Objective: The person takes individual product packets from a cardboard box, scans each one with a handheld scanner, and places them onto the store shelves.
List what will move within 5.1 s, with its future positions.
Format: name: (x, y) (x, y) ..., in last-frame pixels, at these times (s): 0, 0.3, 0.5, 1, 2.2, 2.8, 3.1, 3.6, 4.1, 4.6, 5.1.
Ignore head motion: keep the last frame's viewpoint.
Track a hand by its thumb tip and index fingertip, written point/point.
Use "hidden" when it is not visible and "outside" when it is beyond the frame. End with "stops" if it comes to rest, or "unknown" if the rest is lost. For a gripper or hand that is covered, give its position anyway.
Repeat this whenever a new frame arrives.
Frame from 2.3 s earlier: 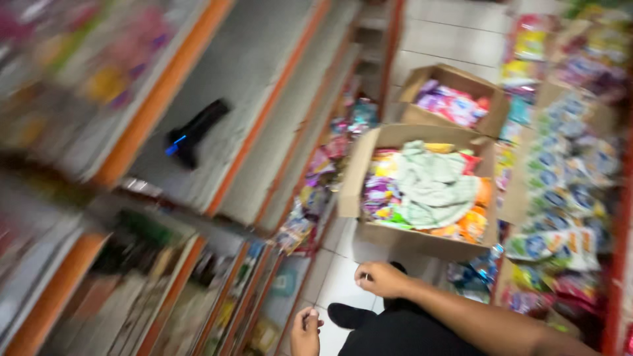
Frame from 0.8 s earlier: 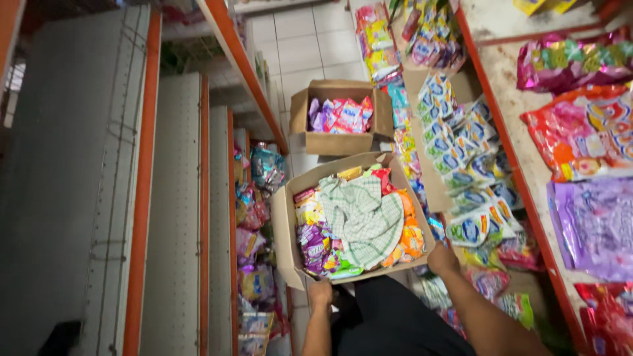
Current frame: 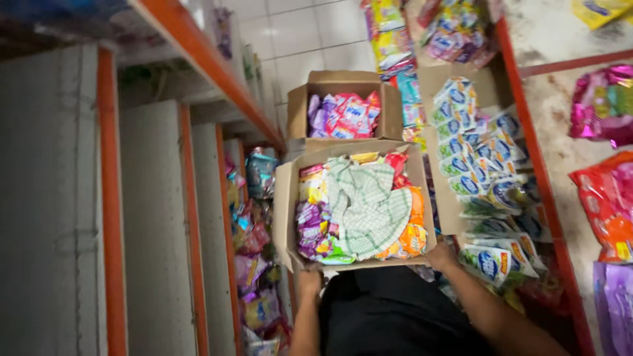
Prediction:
large cardboard box of assorted packets: (358, 208) (352, 184) (352, 176) (352, 179) (307, 229) stops
small cardboard box of pink and purple packets: (344, 112) (344, 112) (341, 99) (342, 91) (287, 162) stops
green and white checked cloth: (366, 206) (366, 206) (366, 206) (366, 206) (363, 182) (431, 135) (397, 157) (374, 199) (342, 229) outside outside
left hand: (314, 259)/(317, 269) (313, 238)/(317, 247) (313, 232)/(315, 238) (314, 232)/(319, 239) (305, 254)/(307, 256) (300, 269)/(302, 272) (293, 296)/(295, 299) outside/(270, 354) (298, 296)/(287, 283) outside outside
right hand: (416, 248)/(424, 244) (420, 221)/(427, 211) (425, 219)/(429, 208) (419, 210)/(422, 211) (360, 212)/(362, 207) (440, 130)/(438, 91) (408, 155)/(415, 156) (346, 233)/(367, 209) (320, 257)/(322, 252) outside outside

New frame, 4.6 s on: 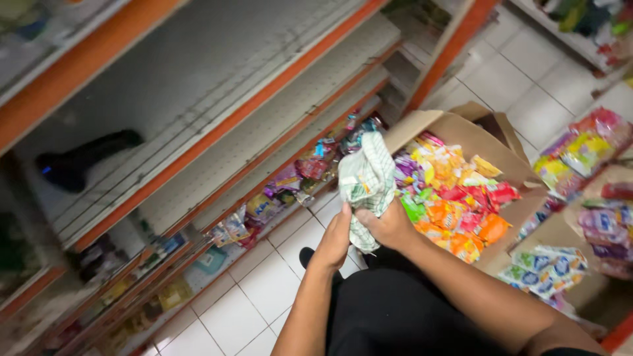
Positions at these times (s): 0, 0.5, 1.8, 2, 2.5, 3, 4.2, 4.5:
green and white checked cloth: (367, 183) (249, 246) (348, 187) (366, 179) (452, 198) (299, 294) stops
black handheld barcode scanner: (81, 161) (81, 161) (81, 161) (81, 161) (81, 161) (81, 161) (222, 223) (283, 236)
orange product packet: (360, 188) (248, 255) (334, 199) (345, 189) (305, 191) (201, 287) (112, 331) (192, 266)
left hand: (348, 205)/(369, 202) (259, 256)/(279, 263) (318, 188)/(322, 191) (330, 177)/(336, 185) (293, 190)/(293, 187) (188, 303)/(183, 286) (83, 343)/(99, 299) (173, 266)/(196, 241)
right hand: (359, 208)/(356, 188) (256, 215)/(247, 217) (352, 170)/(343, 173) (361, 173)/(359, 169) (470, 146)/(482, 140) (148, 206)/(148, 194) (232, 246)/(215, 208) (278, 262)/(280, 242)

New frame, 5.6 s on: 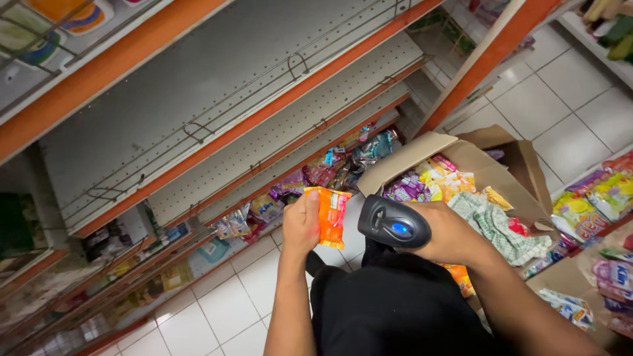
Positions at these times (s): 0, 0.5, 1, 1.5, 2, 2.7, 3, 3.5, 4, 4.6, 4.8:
large cardboard box of assorted packets: (460, 213) (460, 213) (460, 213) (460, 213) (460, 213) (460, 213) (460, 213) (460, 213) (516, 207) (505, 210) (515, 201)
black handheld barcode scanner: (395, 223) (360, 215) (274, 243) (79, 130) (103, 133) (104, 141) (104, 141) hidden hidden hidden hidden
orange product packet: (328, 216) (295, 231) (235, 251) (164, 271) (125, 237) (265, 80) (320, 82) (484, 208) (558, 278) (544, 275) (553, 264)
left hand: (314, 192)/(320, 209) (266, 217)/(288, 216) (195, 257)/(228, 238) (142, 276)/(158, 256) (115, 238)/(93, 221) (248, 95)/(252, 86) (319, 103)/(315, 93) (473, 214)/(477, 204) (446, 221)/(434, 222) (460, 211)/(451, 205) (459, 205)/(455, 195)
right hand: (398, 249)/(390, 217) (367, 235)/(358, 214) (286, 261)/(273, 240) (114, 133)/(102, 106) (123, 129)/(109, 105) (283, 76)/(280, 65) (338, 83)/(338, 69) (493, 224)/(495, 213) (560, 283)/(560, 284) (552, 282)/(554, 286) (559, 273)/(562, 279)

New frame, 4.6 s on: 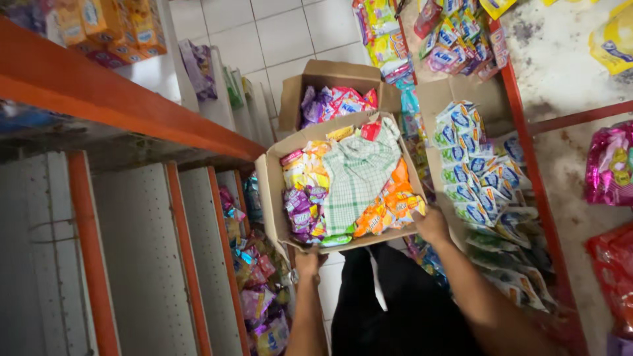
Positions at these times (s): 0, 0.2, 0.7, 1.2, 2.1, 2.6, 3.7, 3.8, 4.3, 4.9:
large cardboard box of assorted packets: (344, 185) (340, 169) (345, 154) (343, 172) (333, 144) (328, 134) (330, 150) (303, 156) stops
small cardboard box of pink and purple packets: (336, 97) (336, 97) (335, 82) (331, 95) (330, 72) (329, 57) (324, 64) stops
orange product packet: (405, 207) (402, 192) (404, 182) (396, 199) (381, 174) (377, 168) (348, 172) (316, 180) outside outside
left hand: (317, 236)/(310, 234) (313, 231)/(305, 224) (314, 218)/(309, 209) (309, 233)/(306, 228) (293, 206)/(291, 199) (289, 198)/(287, 192) (290, 212)/(272, 215) (286, 215)/(285, 206) outside outside
right hand: (413, 209)/(418, 204) (410, 196)/(416, 193) (410, 189)/(417, 186) (402, 198)/(409, 186) (389, 178)/(398, 167) (387, 174)/(393, 159) (355, 177)/(355, 174) (330, 181)/(326, 178) (113, 337)/(80, 319) outside

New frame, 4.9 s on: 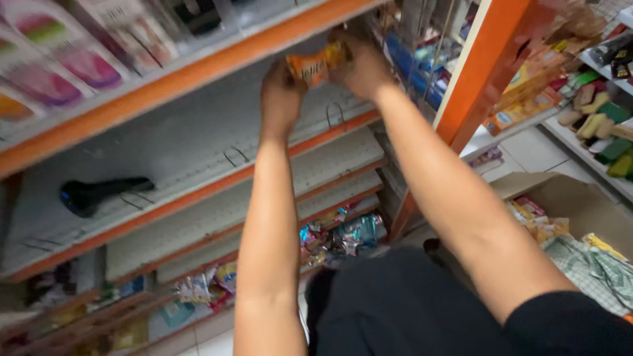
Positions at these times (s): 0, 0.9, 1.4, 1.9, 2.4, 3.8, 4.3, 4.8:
green and white checked cloth: (589, 272) (589, 272) (589, 272) (589, 272) (589, 272) (589, 272) (589, 272) (606, 312)
orange product packet: (316, 65) (312, 17) (301, 2) (299, 0) (306, 6) hidden hidden hidden
left hand: (309, 78)/(303, 59) (298, 45)/(291, 41) (298, 50)/(292, 52) (303, 44)/(293, 48) (307, 45)/(296, 51) (491, 243)/(491, 248) (507, 303)/(505, 306) (544, 326)/(537, 321)
right hand: (327, 74)/(331, 36) outside outside outside outside (498, 258)/(492, 256) (588, 329)/(597, 324) (553, 323)/(550, 322)

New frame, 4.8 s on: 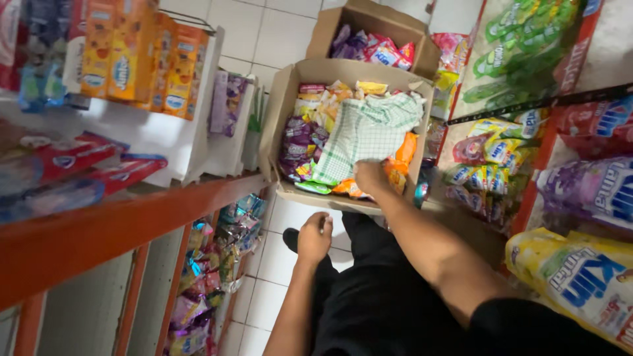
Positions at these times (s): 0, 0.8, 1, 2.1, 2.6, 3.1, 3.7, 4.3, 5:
green and white checked cloth: (368, 131) (372, 172) (325, 179) (180, 252) (253, 212) (248, 214) (251, 221) (241, 234) (240, 212)
orange product packet: hidden hidden hidden hidden (238, 239) (228, 236) (218, 234) (265, 269) (257, 221)
left hand: (330, 217)/(328, 214) (364, 204)/(358, 194) (310, 193)/(319, 186) (188, 246)/(136, 254) (253, 237)/(217, 223) (216, 235)/(220, 214) (186, 237)/(199, 222) (242, 234)/(251, 238) (239, 216)/(247, 204)
right hand: (357, 168)/(355, 168) (395, 181)/(389, 173) (312, 194)/(315, 174) (198, 215)/(178, 224) (265, 197)/(262, 191) (262, 209)/(270, 208) (251, 207)/(249, 197) (256, 230)/(249, 219) (274, 201)/(267, 191)

